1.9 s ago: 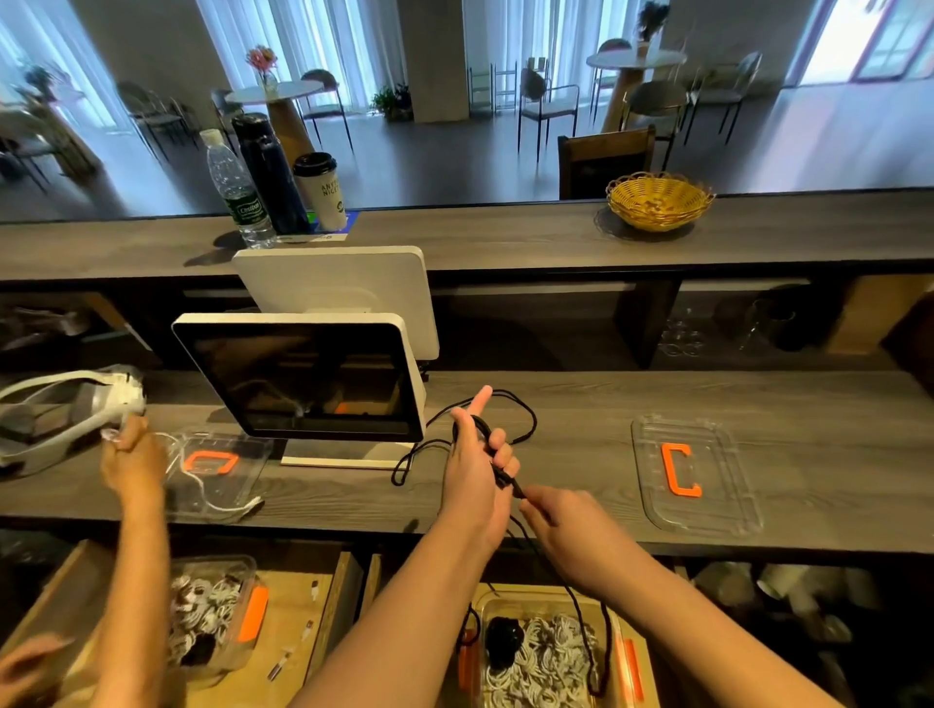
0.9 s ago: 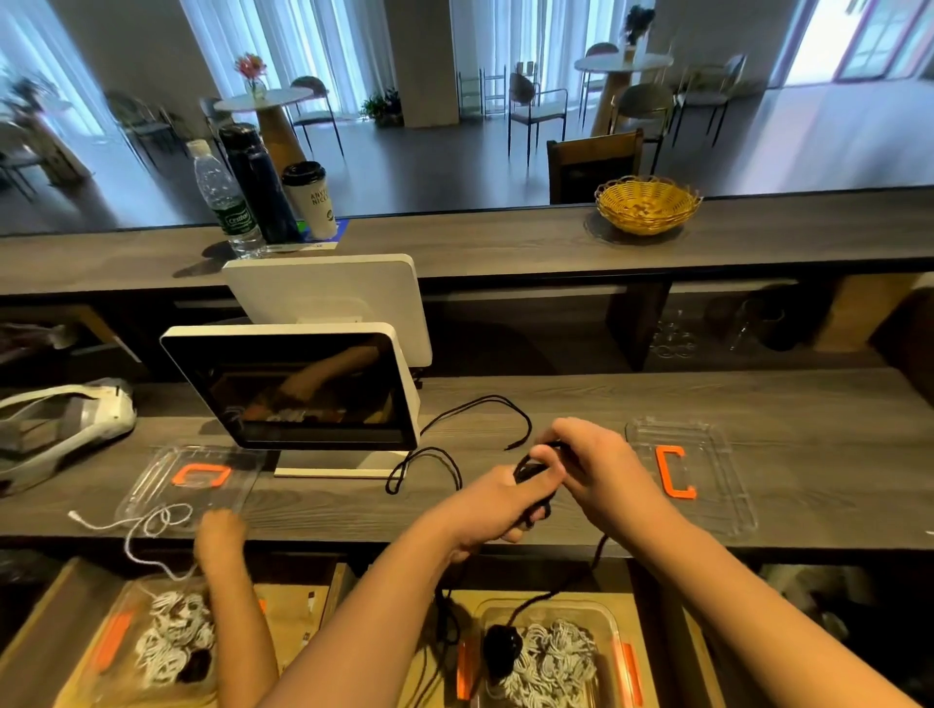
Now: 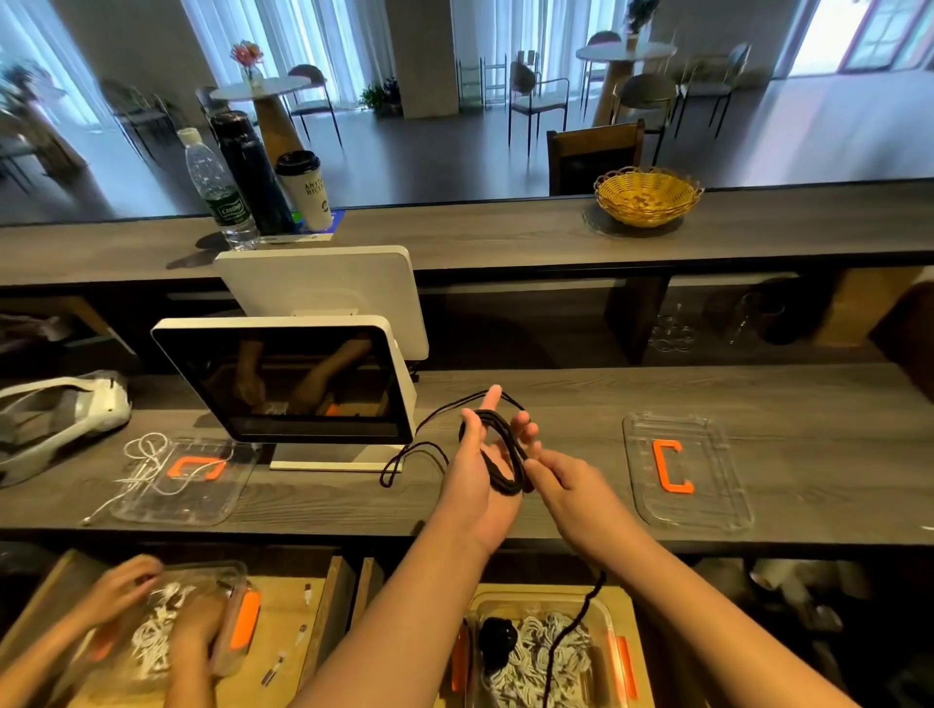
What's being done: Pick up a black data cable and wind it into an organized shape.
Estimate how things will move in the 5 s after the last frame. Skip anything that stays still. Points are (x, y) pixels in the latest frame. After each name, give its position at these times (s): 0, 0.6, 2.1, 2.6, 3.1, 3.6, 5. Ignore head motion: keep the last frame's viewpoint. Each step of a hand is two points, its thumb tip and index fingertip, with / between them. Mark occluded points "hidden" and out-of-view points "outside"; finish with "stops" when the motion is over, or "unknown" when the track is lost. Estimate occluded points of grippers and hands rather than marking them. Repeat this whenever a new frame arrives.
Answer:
black data cable: (498, 451) (473, 427) (494, 476) (479, 444) (474, 438) (501, 442) (608, 465)
left hand: (472, 405)/(506, 386) (464, 390)/(490, 374) (502, 424)/(536, 436) (444, 398)/(488, 379) (435, 395)/(470, 378) (475, 386)/(499, 381) (589, 412)/(621, 398)
right hand: (523, 460)/(508, 481) (499, 511)/(507, 529) (522, 421)/(525, 435) (521, 445)/(513, 484) (517, 486)/(509, 508) (535, 523)/(520, 522) (644, 441)/(641, 473)

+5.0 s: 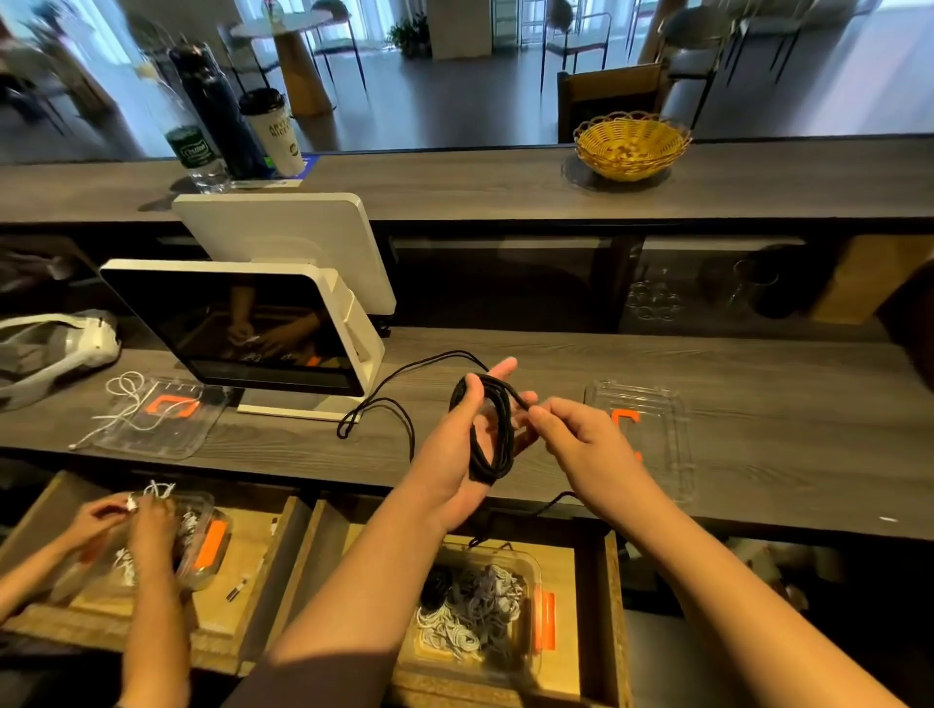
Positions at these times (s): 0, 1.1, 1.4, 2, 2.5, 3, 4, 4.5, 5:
black data cable: (490, 428) (470, 395) (505, 460) (492, 460) (473, 435) (441, 422) (491, 473) (491, 496) (503, 464)
left hand: (476, 373)/(518, 361) (478, 357)/(511, 361) (500, 371)/(556, 444) (513, 414)/(532, 468) (451, 380)/(504, 371) (411, 382)/(450, 364) (498, 399)/(532, 444) (532, 458)/(536, 491) (509, 412)/(543, 424)
right hand: (531, 407)/(521, 439) (496, 456)/(493, 479) (503, 421)/(507, 420) (527, 407)/(529, 418) (524, 407)/(517, 436) (486, 458)/(487, 492) (487, 448)/(493, 431) (516, 419)/(514, 409) (541, 397)/(533, 411)

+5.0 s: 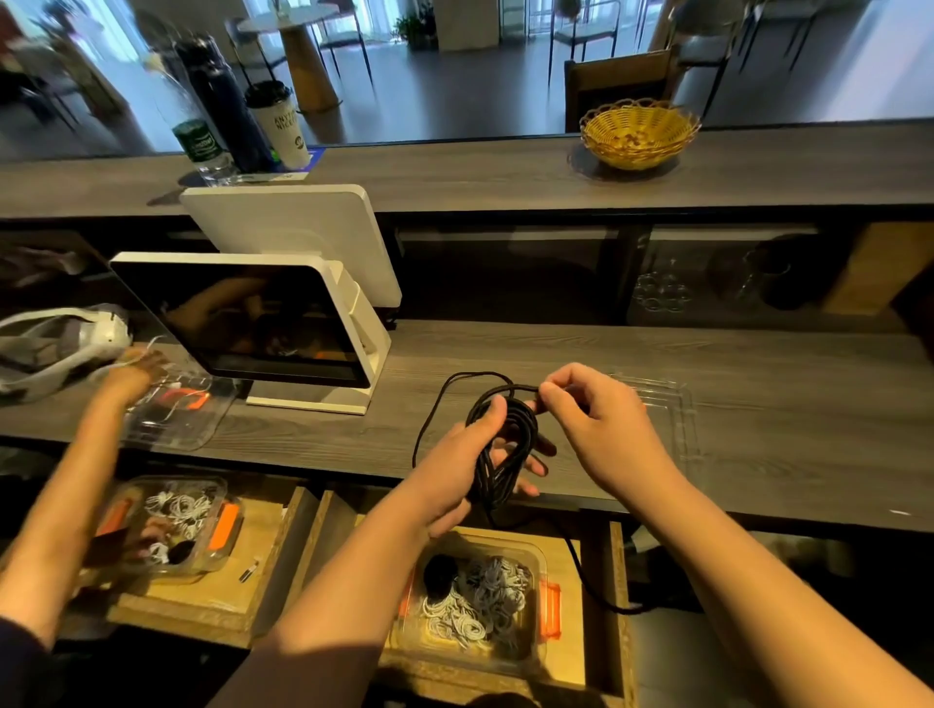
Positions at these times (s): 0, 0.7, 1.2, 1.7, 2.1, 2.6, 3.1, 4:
black data cable: (502, 450) (488, 423) (447, 408) (436, 399) (434, 378) (462, 393) (492, 475) (483, 451)
left hand: (508, 398)/(543, 410) (452, 376)/(498, 359) (411, 370)/(452, 355) (415, 356)/(429, 351) (445, 351)/(445, 342) (481, 354)/(482, 373) (503, 398)/(540, 482) (468, 400)/(513, 401)
right hand: (541, 383)/(532, 397) (528, 404)/(524, 436) (510, 455)/(491, 477) (492, 495)/(481, 494) (535, 453)/(523, 459) (498, 478)/(472, 457) (510, 423)/(505, 405) (519, 422)/(506, 376)

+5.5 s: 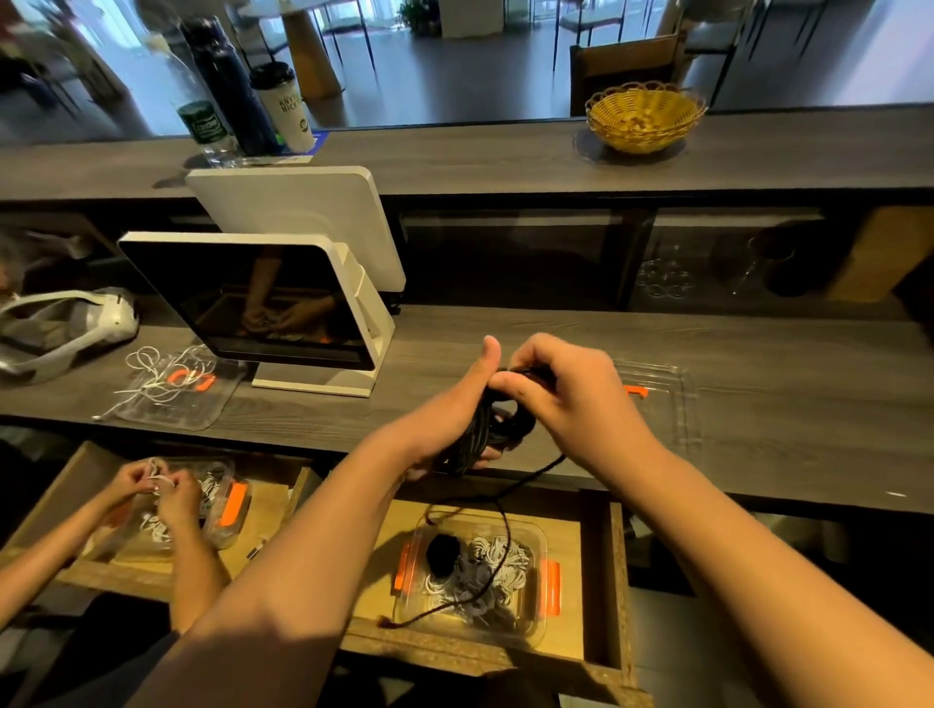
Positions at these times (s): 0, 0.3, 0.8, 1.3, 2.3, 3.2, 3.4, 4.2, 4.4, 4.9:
black data cable: (489, 426) (493, 431) (461, 396) (427, 381) (484, 444) (459, 427) (462, 432) (476, 444) (481, 449) (473, 418)
left hand: (496, 345)/(531, 402) (517, 394)/(520, 440) (441, 342)/(489, 333) (396, 338)/(420, 329) (523, 433)/(512, 452) (470, 377)/(515, 420) (479, 383)/(505, 435) (492, 407)/(518, 421) (501, 408)/(526, 433) (475, 371)/(513, 384)
right hand: (493, 378)/(505, 376) (486, 361)/(498, 364) (508, 361)/(504, 398) (478, 433)/(478, 462) (515, 410)/(508, 382) (498, 426)/(484, 409) (494, 394)/(494, 414) (557, 352)/(550, 359) (533, 392)/(505, 364) (523, 384)/(497, 395)

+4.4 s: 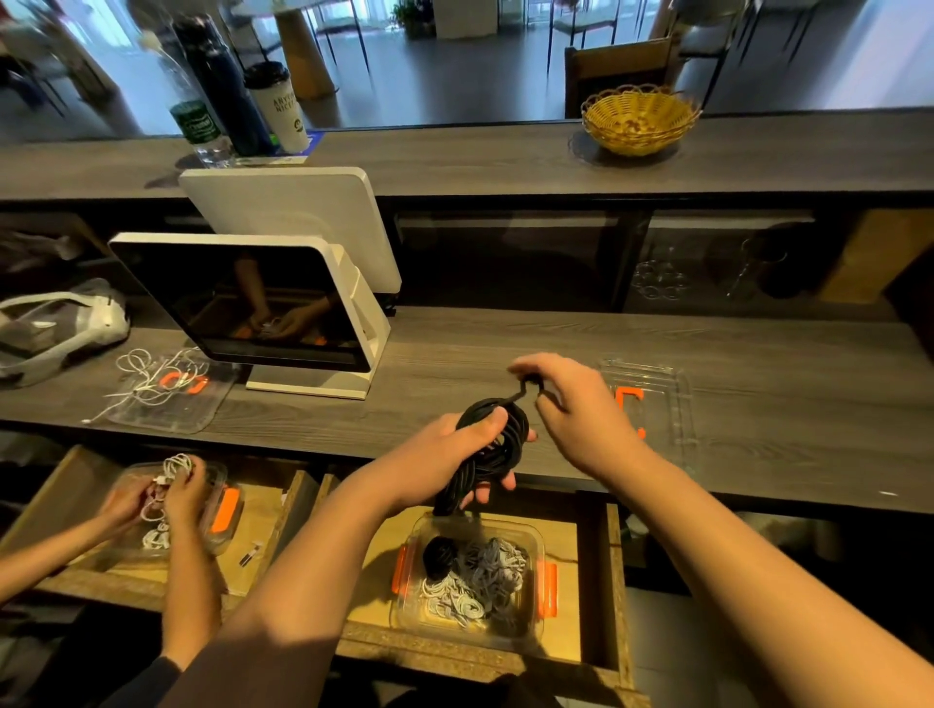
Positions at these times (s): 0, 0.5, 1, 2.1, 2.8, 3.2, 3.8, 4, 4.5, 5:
black data cable: (485, 450) (477, 419) (492, 404) (496, 439) (482, 418) (461, 393) (504, 460) (511, 461) (493, 408) (474, 407)
left hand: (506, 409)/(530, 434) (479, 372)/(517, 385) (474, 360)/(518, 366) (538, 389)/(513, 404) (493, 354)/(489, 389) (429, 361)/(439, 389) (501, 376)/(481, 428) (514, 374)/(500, 436) (486, 360)/(502, 387) (457, 362)/(448, 403)
right hand: (536, 393)/(508, 365) (527, 385)/(501, 396) (481, 410)/(472, 423) (487, 481)/(487, 466) (529, 406)/(515, 426) (464, 446)/(470, 477) (489, 413)/(491, 405) (508, 408)/(508, 409) (507, 414)/(493, 433) (473, 460)/(482, 478)

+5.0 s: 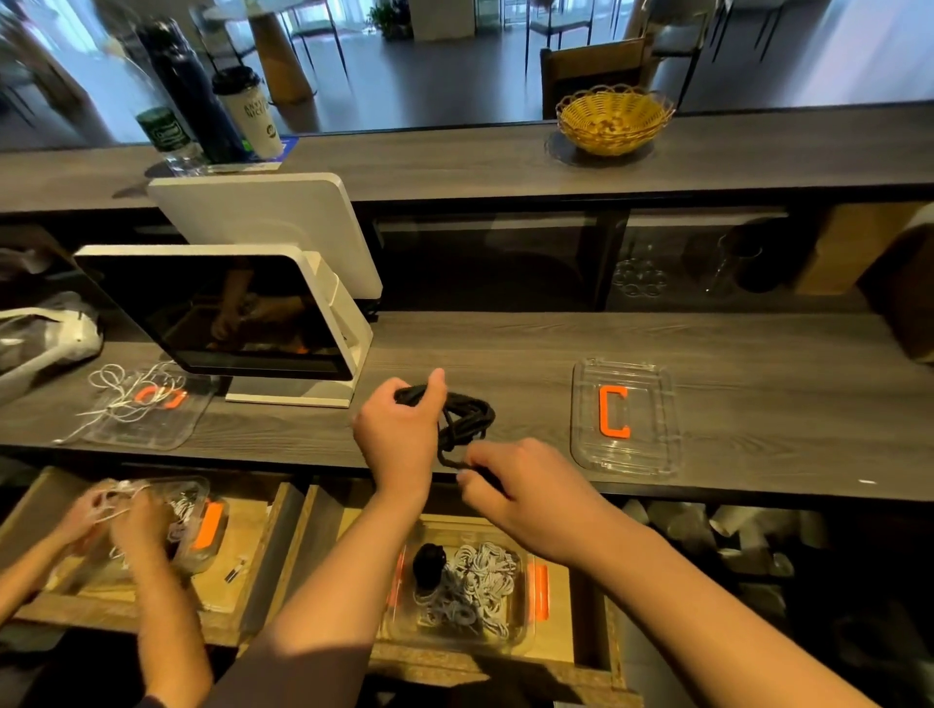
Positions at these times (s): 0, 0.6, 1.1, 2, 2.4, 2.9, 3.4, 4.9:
black data cable: (454, 416) (501, 465) (461, 406) (500, 407) (493, 407) (488, 417) (483, 414) (491, 424)
left hand: (437, 370)/(429, 412) (517, 417)/(498, 440) (432, 370)/(430, 413) (494, 365)/(482, 408) (481, 353)/(468, 397) (486, 361)/(467, 403) (471, 362)/(462, 403) (465, 370)/(477, 410)
right hand: (454, 471)/(464, 488) (518, 406)/(513, 415) (465, 484)/(458, 477) (521, 386)/(521, 370) (514, 400)/(498, 395) (502, 425)/(487, 417) (492, 403)/(502, 398) (500, 389)/(505, 385)

